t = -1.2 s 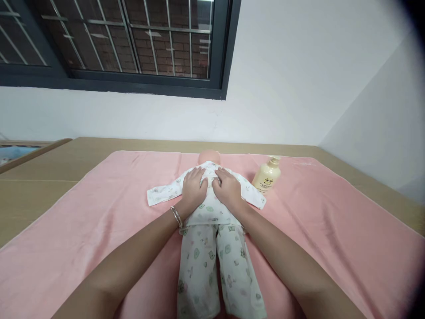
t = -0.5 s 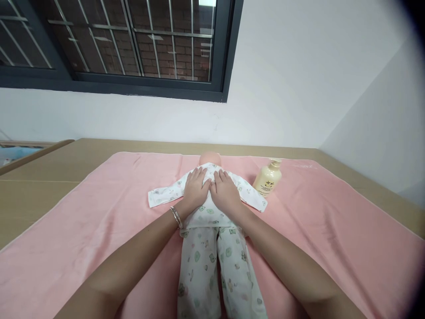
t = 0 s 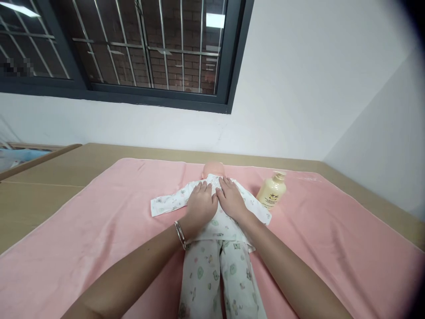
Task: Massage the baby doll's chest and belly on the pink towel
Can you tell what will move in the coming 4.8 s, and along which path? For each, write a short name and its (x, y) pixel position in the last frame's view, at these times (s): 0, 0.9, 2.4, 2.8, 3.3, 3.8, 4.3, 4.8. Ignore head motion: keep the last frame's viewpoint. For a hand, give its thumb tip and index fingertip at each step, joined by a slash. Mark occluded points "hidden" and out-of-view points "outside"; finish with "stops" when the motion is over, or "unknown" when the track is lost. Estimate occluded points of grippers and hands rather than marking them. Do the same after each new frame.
left hand: (214, 194)/(211, 185) (216, 197)/(218, 190) (209, 190)/(211, 180) (211, 193)/(213, 183) (236, 172)/(242, 170) (255, 162)/(264, 166) (252, 180)/(259, 187) (222, 169)/(234, 169)
right hand: (218, 188)/(220, 178) (220, 187)/(219, 178) (217, 191)/(217, 178) (217, 193)/(214, 181) (261, 175)/(250, 160) (289, 177)/(274, 169) (281, 176)/(272, 173) (279, 174)/(272, 171)

